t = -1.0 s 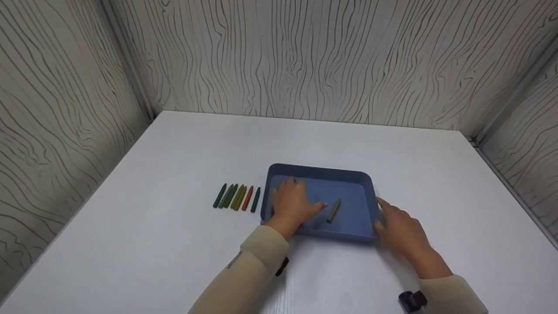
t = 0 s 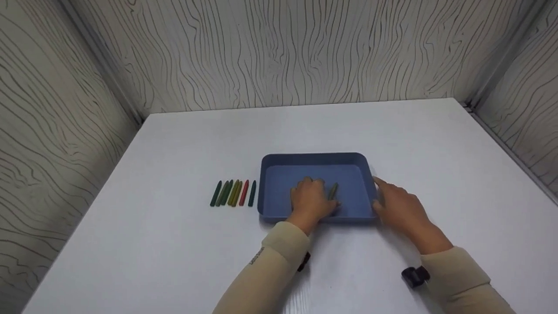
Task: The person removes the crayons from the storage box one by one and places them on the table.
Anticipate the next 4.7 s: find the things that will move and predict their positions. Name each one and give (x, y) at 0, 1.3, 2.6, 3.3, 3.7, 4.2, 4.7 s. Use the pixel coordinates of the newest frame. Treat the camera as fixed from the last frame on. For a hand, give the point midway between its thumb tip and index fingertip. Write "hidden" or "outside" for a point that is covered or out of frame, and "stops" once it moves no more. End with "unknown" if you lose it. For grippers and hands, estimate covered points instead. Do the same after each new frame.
olive green crayon: (332, 193) (333, 190) (294, 162) (247, 167) (229, 171) (216, 180) (212, 188)
left hand: (337, 200) (337, 201) (298, 174) (252, 179) (235, 184) (221, 192) (216, 199)

